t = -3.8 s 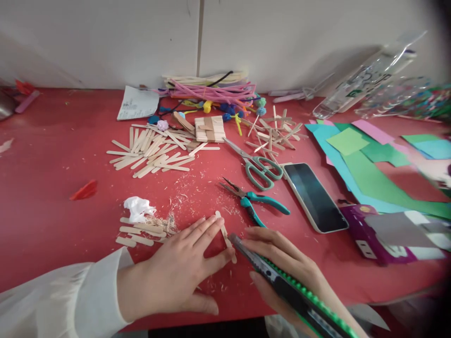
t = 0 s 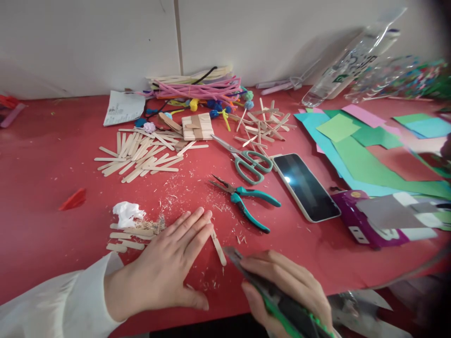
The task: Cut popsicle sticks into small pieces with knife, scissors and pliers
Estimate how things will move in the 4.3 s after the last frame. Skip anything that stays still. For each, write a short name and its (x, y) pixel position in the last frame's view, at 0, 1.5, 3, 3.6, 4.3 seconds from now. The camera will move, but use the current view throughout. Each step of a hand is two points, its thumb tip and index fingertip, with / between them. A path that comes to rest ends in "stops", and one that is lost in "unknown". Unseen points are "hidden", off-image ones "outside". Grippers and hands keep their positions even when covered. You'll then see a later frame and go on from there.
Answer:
green and black utility knife: (283, 306) (283, 297) (268, 288) (297, 269) (296, 247)
left hand: (212, 311)/(215, 226) (215, 324)/(230, 249) (208, 323)/(230, 248) (210, 321)/(232, 247) (213, 323)/(230, 248)
right hand: (248, 275)/(240, 267) (249, 264)/(239, 253) (241, 257)/(229, 250) (242, 238)/(238, 240) (241, 231)/(240, 232)

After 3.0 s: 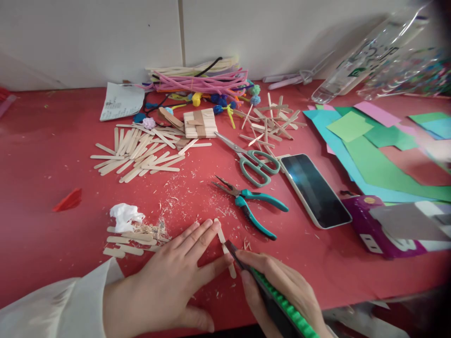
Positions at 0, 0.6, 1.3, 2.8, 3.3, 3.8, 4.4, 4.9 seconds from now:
green and black utility knife: (278, 306) (311, 287) (309, 261) hidden hidden hidden hidden (294, 302)
left hand: (210, 335)/(234, 255) (212, 332)/(236, 254) (215, 334)/(233, 255) (213, 327)/(232, 256) (212, 327)/(232, 256) (209, 323)/(233, 257) (209, 318)/(235, 257) (210, 317)/(236, 255)
right hand: (247, 268)/(235, 261) (249, 248)/(244, 249) (248, 240)/(246, 239) unknown

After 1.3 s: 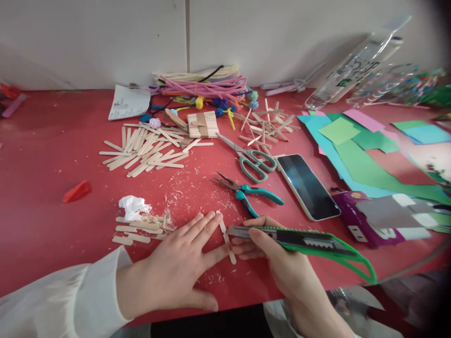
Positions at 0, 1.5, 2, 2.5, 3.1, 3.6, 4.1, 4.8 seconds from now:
green and black utility knife: (302, 242) hidden hidden hidden hidden (289, 277) (277, 264) (297, 281)
left hand: (217, 314)/(234, 244) (215, 308)/(233, 244) (215, 308)/(233, 244) (212, 306)/(234, 245) (212, 302)/(236, 245) stops

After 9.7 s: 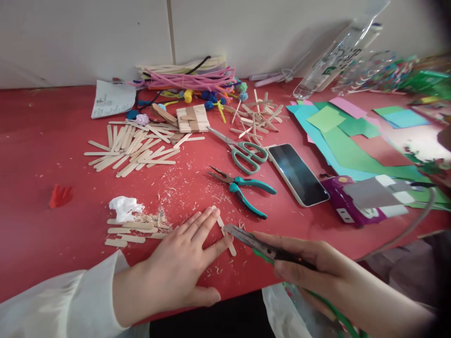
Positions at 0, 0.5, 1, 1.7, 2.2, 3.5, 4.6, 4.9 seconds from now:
green and black utility knife: (289, 258) (282, 274) (284, 275) (285, 274) (286, 283) (280, 271) (254, 198) (238, 173)
notched wooden popsicle stick: (224, 231) (225, 233) (225, 231) (224, 231) (224, 230) (225, 231) (205, 211) (196, 208)
left hand: (212, 293)/(231, 239) (213, 295)/(233, 236) (212, 293)/(236, 240) (212, 294)/(231, 239) (215, 294)/(234, 238) (212, 295)/(233, 239) (203, 226)/(211, 211) (190, 206)/(199, 198)
right hand: (268, 258)/(247, 238) (288, 276)/(250, 243) (292, 276)/(250, 241) (277, 269)/(242, 240) (271, 275)/(246, 241) (280, 263)/(242, 237) (247, 198)/(232, 170) (233, 177)/(217, 155)

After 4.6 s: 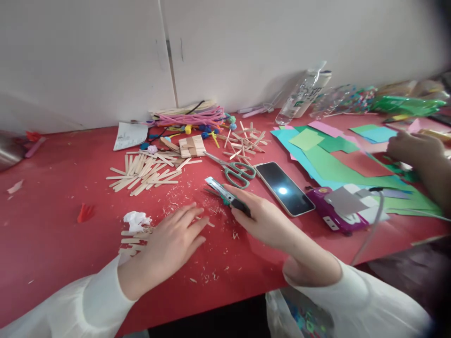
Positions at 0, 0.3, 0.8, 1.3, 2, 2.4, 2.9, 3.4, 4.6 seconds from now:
green and black utility knife: (240, 206) (226, 186) (219, 187) (207, 191) stops
notched wooden popsicle stick: (203, 221) (196, 219) (194, 215) (196, 212) (201, 232) (200, 233) (202, 215) (194, 209) (188, 208)
left hand: (201, 234)/(208, 221) (191, 217)/(198, 210) (191, 212)/(192, 220) (192, 210)/(191, 218) (206, 224)/(197, 234) (204, 225)/(205, 233) (191, 204)/(183, 227) (196, 211)/(194, 227) (191, 205)/(194, 217)
right hand: (236, 207)/(223, 185) (224, 190)/(210, 174) (216, 193)/(208, 180) (203, 209)/(197, 203) (199, 212)/(207, 223) (199, 213)/(205, 224) (208, 204)/(209, 213) (204, 201)/(199, 204) (217, 196)/(223, 203)

